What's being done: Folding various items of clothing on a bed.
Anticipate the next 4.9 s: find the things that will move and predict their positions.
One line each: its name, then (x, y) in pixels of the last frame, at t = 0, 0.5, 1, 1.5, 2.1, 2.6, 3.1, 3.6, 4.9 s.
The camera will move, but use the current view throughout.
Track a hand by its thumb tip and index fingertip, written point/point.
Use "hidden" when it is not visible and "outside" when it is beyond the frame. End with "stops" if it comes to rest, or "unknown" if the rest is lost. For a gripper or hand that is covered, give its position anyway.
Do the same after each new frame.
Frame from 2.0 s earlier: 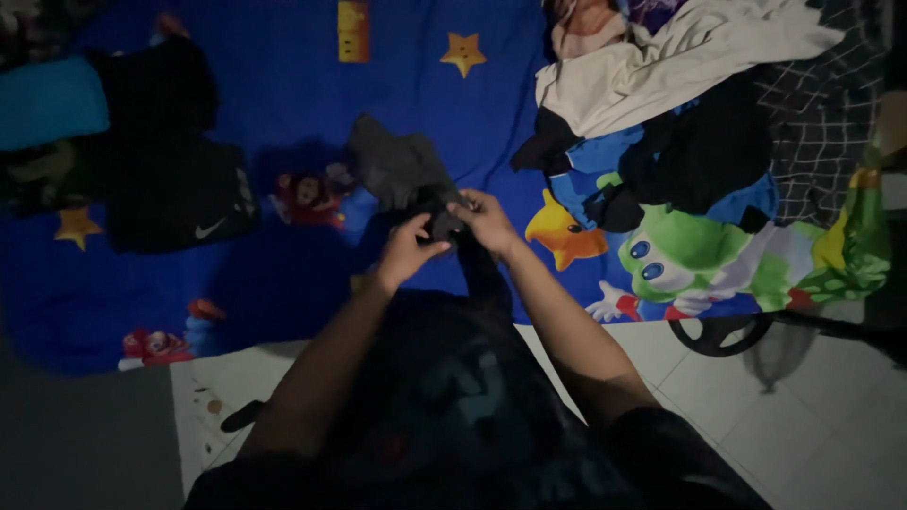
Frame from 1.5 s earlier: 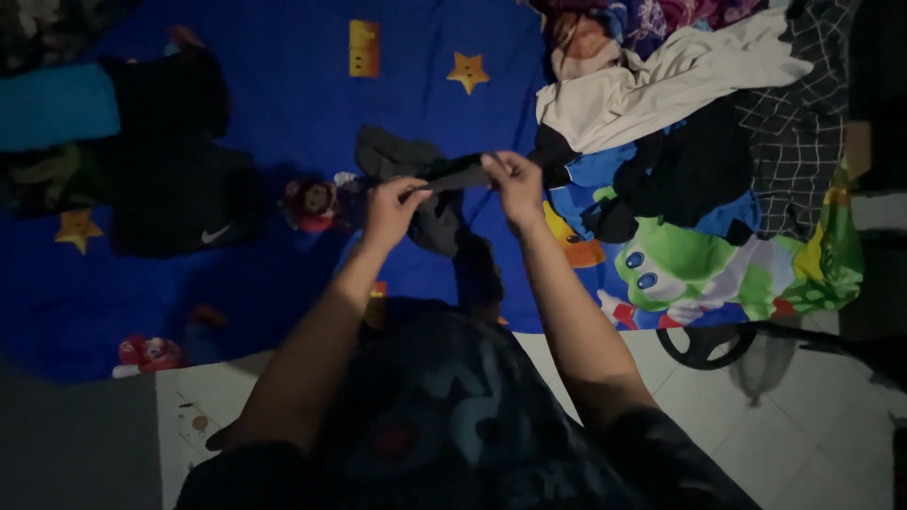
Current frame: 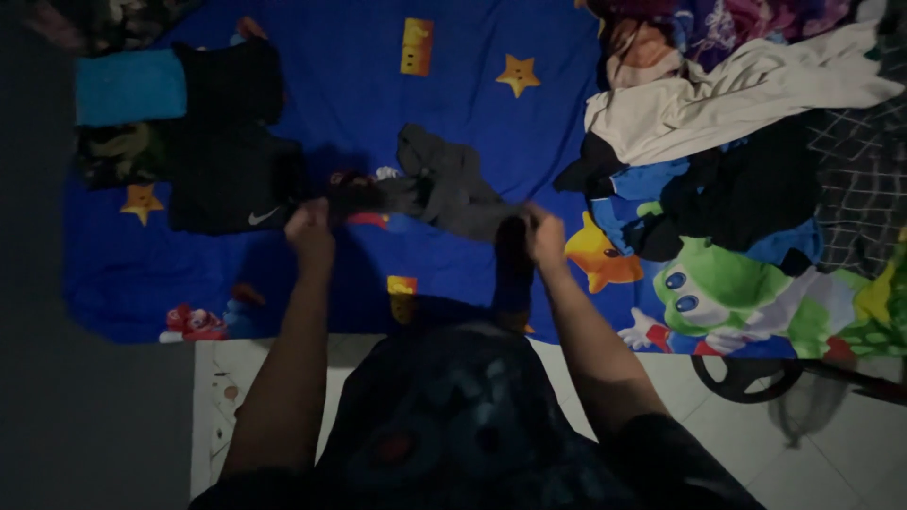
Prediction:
dark gray T-shirt: (442, 191) (470, 114) (456, 217) (400, 242) (386, 245) (388, 231) (384, 235) (404, 267) (397, 382)
left hand: (324, 201)/(328, 208) (335, 110)/(340, 111) (343, 263)/(344, 267) (254, 308)/(254, 304) (330, 233)/(315, 205) (351, 225)/(345, 210) (324, 201)/(312, 198) (328, 233)/(320, 227) (337, 481)/(337, 478)
right hand: (528, 215)/(522, 206) (612, 135)/(615, 133) (549, 294)/(546, 274) (482, 305)/(481, 295) (438, 227)/(432, 214) (396, 217)/(384, 197) (468, 185)/(466, 181) (465, 235)/(452, 220) (383, 329)/(371, 339)

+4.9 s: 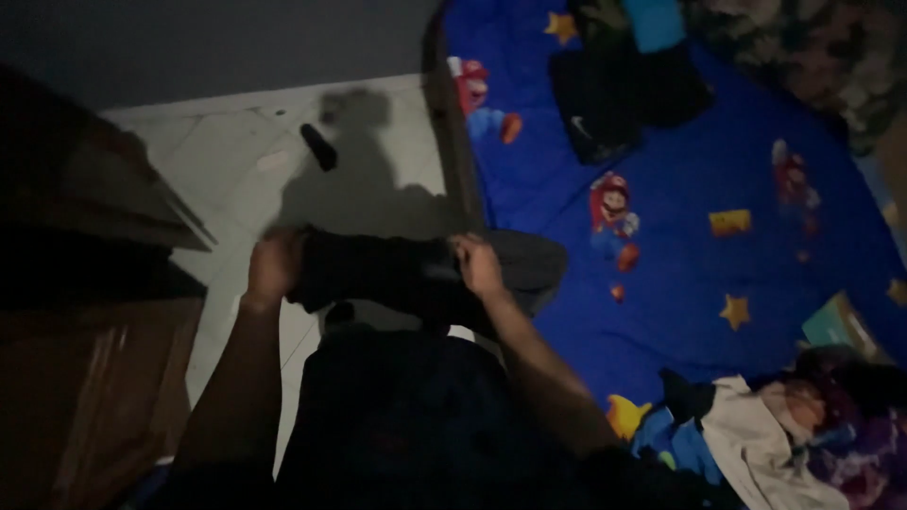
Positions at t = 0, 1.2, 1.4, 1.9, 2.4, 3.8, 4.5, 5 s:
dark gray T-shirt: (411, 276) (313, 139) (320, 139) (414, 187) (557, 259) (643, 233) (641, 233) (633, 231)
left hand: (302, 241)/(303, 240) (180, 93)/(191, 89) (186, 72)/(198, 67) (302, 57)/(318, 61) (549, 74)/(575, 99) (827, 113)/(824, 116) (606, 190)/(622, 177) (534, 194)/(530, 189)
right hand: (459, 249)/(446, 241) (380, 97)/(379, 94) (397, 103)/(397, 99) (508, 236)/(511, 234) (764, 429)/(753, 426) (880, 296)/(878, 302) (607, 282)/(625, 302) (568, 276)/(564, 285)

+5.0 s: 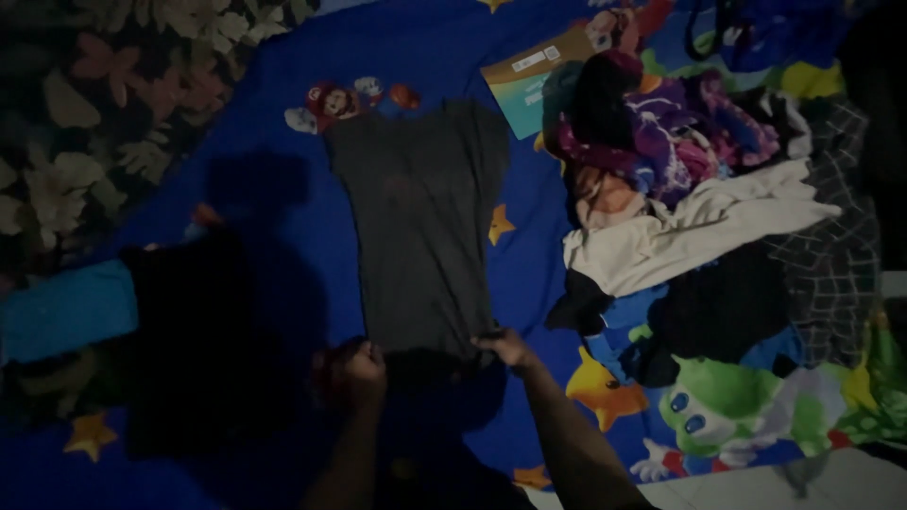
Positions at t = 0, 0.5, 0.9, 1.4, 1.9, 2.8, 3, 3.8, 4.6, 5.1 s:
dark gray T-shirt: (422, 241) (444, 239) (451, 241) (459, 299) (458, 282) (454, 302) (456, 302) (456, 302) (440, 294) (443, 299)
left hand: (376, 338)/(369, 337) (409, 351)/(380, 342) (384, 372)/(379, 375) (392, 454)/(390, 448) (443, 456)/(432, 434) (403, 464)/(405, 462) (404, 473)/(407, 465) (418, 382)/(426, 372) (457, 198)/(468, 172) (457, 187)/(460, 181)
right hand: (467, 334)/(472, 328) (528, 345)/(535, 340) (558, 355)/(559, 352) (558, 441)/(549, 409) (545, 417)/(539, 387) (548, 449)/(555, 425) (546, 466)/(542, 452) (583, 363)/(580, 349) (491, 187)/(506, 162) (509, 208)/(516, 198)

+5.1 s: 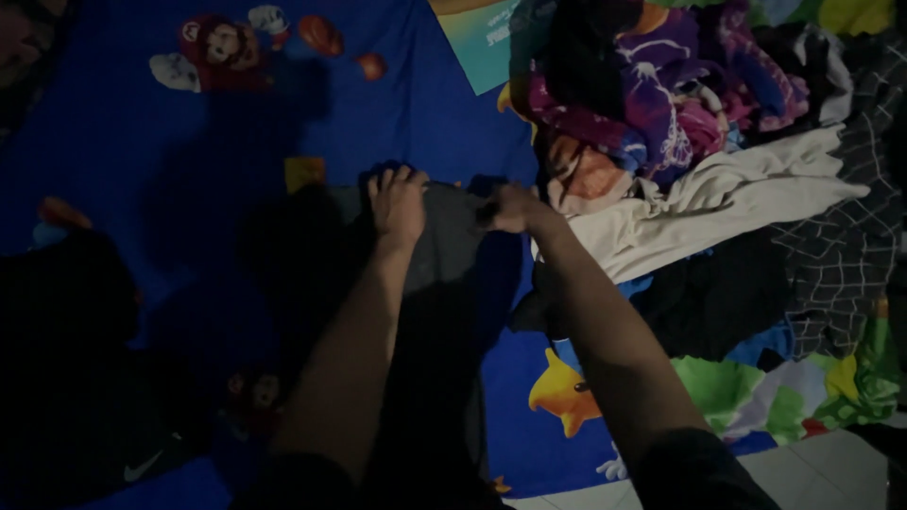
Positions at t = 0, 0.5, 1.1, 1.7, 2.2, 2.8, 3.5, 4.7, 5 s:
dark gray T-shirt: (411, 326) (409, 310) (405, 319) (406, 317) (411, 321) (396, 322) (363, 329) (367, 316) (367, 315)
left hand: (424, 192)/(426, 180) (420, 186)/(421, 169) (454, 242)/(460, 186) (434, 229)/(422, 212) (411, 219)/(412, 214) (306, 290)/(290, 276) (236, 244)/(228, 241) (215, 237)/(194, 221) (204, 241)/(193, 242)
right hand: (490, 231)/(496, 210) (544, 222)/(547, 218) (535, 229)/(544, 214) (474, 295)/(480, 253) (488, 296)/(496, 252) (499, 331)/(493, 273) (396, 331)/(395, 277) (275, 327)/(244, 269) (272, 328)/(249, 269)

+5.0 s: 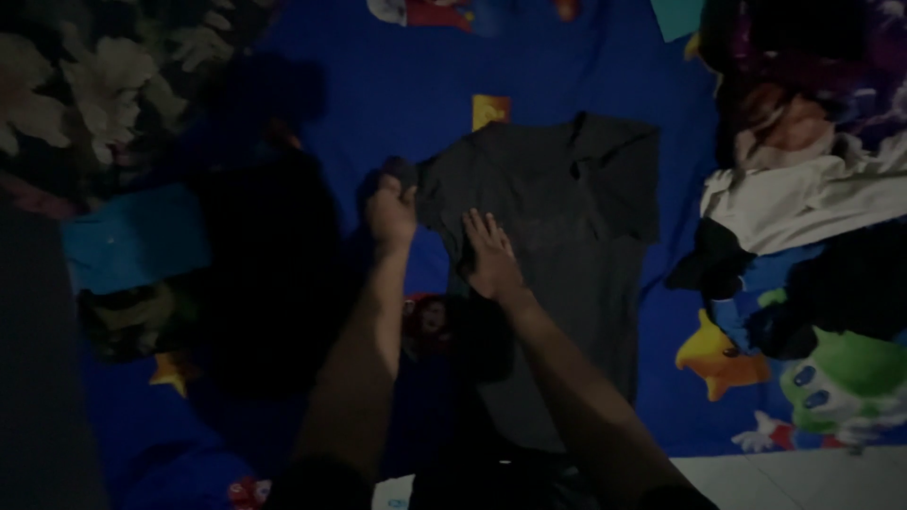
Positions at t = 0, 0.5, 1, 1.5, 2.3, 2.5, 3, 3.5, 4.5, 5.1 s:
dark gray T-shirt: (546, 276) (547, 289) (548, 291) (540, 287) (549, 293) (566, 297) (571, 311) (572, 302) (554, 309) (546, 312)
left hand: (413, 192)/(403, 192) (360, 219)/(357, 219) (505, 263)/(527, 247) (474, 250)/(458, 193) (472, 249)/(471, 207) (517, 269)/(517, 229) (571, 288)/(577, 259) (636, 215)/(650, 205) (566, 185)/(562, 189) (547, 261)/(563, 214)
right hand: (476, 274)/(464, 216) (467, 272)/(463, 219) (530, 225)/(538, 221) (529, 242)/(544, 207) (607, 349)/(625, 311) (632, 366)/(646, 339) (627, 380)/(640, 366) (641, 292)/(657, 274) (597, 335)/(604, 321) (599, 420)/(594, 416)

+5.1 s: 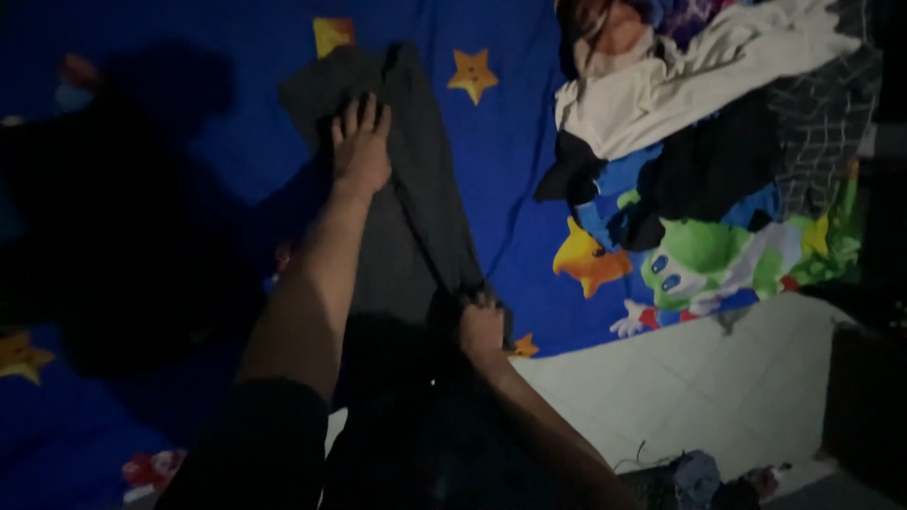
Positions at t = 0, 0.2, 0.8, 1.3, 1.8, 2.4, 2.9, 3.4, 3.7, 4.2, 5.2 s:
dark gray T-shirt: (397, 220) (402, 227) (424, 221) (439, 233) (436, 252) (430, 238) (445, 248) (418, 237) (401, 227) (385, 205) (397, 198)
left hand: (383, 163)/(387, 110) (418, 217)/(425, 194) (439, 249)/(434, 215) (459, 304)/(464, 269) (468, 361)/(447, 343) (470, 368)/(456, 357) (457, 384)/(444, 373) (406, 368)/(395, 361) (379, 355)/(365, 347) (358, 323)/(351, 324) (386, 321)/(372, 314)
right hand: (472, 319)/(469, 317) (481, 316)/(475, 302) (528, 344)/(528, 344) (495, 406)/(499, 399) (521, 390)/(514, 349) (535, 323)/(536, 320) (570, 373)/(573, 371) (528, 310)/(532, 308) (456, 227)/(461, 216) (318, 128)/(290, 120) (387, 78)/(370, 54)

